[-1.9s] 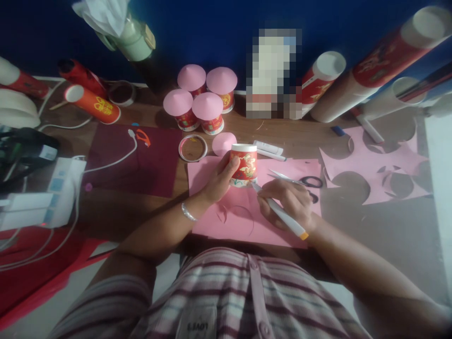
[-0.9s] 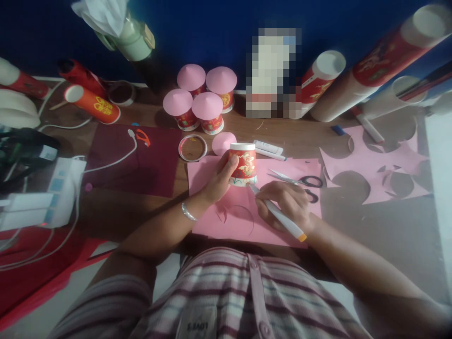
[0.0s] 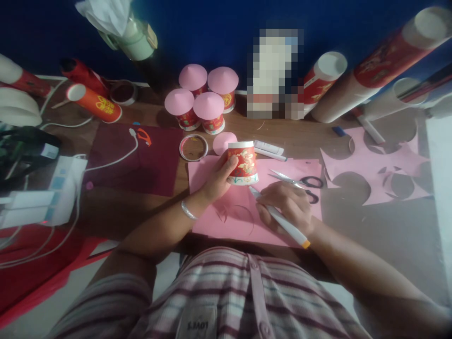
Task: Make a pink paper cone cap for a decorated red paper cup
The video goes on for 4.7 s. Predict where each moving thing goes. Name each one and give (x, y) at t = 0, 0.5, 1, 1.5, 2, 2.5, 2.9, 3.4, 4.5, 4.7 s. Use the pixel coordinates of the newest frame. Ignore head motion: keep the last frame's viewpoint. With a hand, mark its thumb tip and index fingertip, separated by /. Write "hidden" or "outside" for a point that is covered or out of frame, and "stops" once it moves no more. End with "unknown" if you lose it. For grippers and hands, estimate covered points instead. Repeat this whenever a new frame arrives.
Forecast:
left hand: (235, 153)/(249, 154) (238, 155)/(247, 154) (239, 156)/(247, 154) (238, 154)/(247, 151) (238, 162)/(242, 153) (240, 160)/(247, 152) (245, 162)/(249, 155) stops
right hand: (259, 205)/(259, 205) (259, 199)/(259, 203) (260, 197)/(261, 202) (259, 198)/(260, 201) (251, 213)/(252, 211) (251, 211)/(253, 211) (256, 201)/(257, 201) stops

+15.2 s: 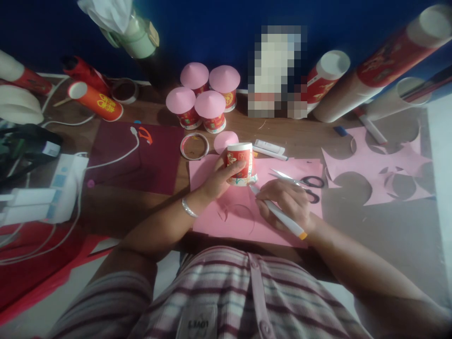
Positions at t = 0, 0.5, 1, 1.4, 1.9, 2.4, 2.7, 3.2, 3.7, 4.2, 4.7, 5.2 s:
left hand: (244, 160)/(245, 152) (244, 160)/(247, 153) (243, 160)/(244, 153) (238, 155)/(242, 143) (247, 165)/(247, 145) (243, 161)/(250, 151) (244, 162)/(252, 153) (244, 163)/(252, 153) (241, 160)/(251, 151) stops
right hand: (259, 198)/(259, 202) (261, 194)/(260, 200) (263, 203)/(262, 206) (260, 204)/(261, 207) (255, 209)/(257, 211) (260, 200)/(260, 202) (259, 200)/(259, 202) (259, 200)/(259, 201) (259, 200)/(259, 202) (257, 199)/(257, 200) stops

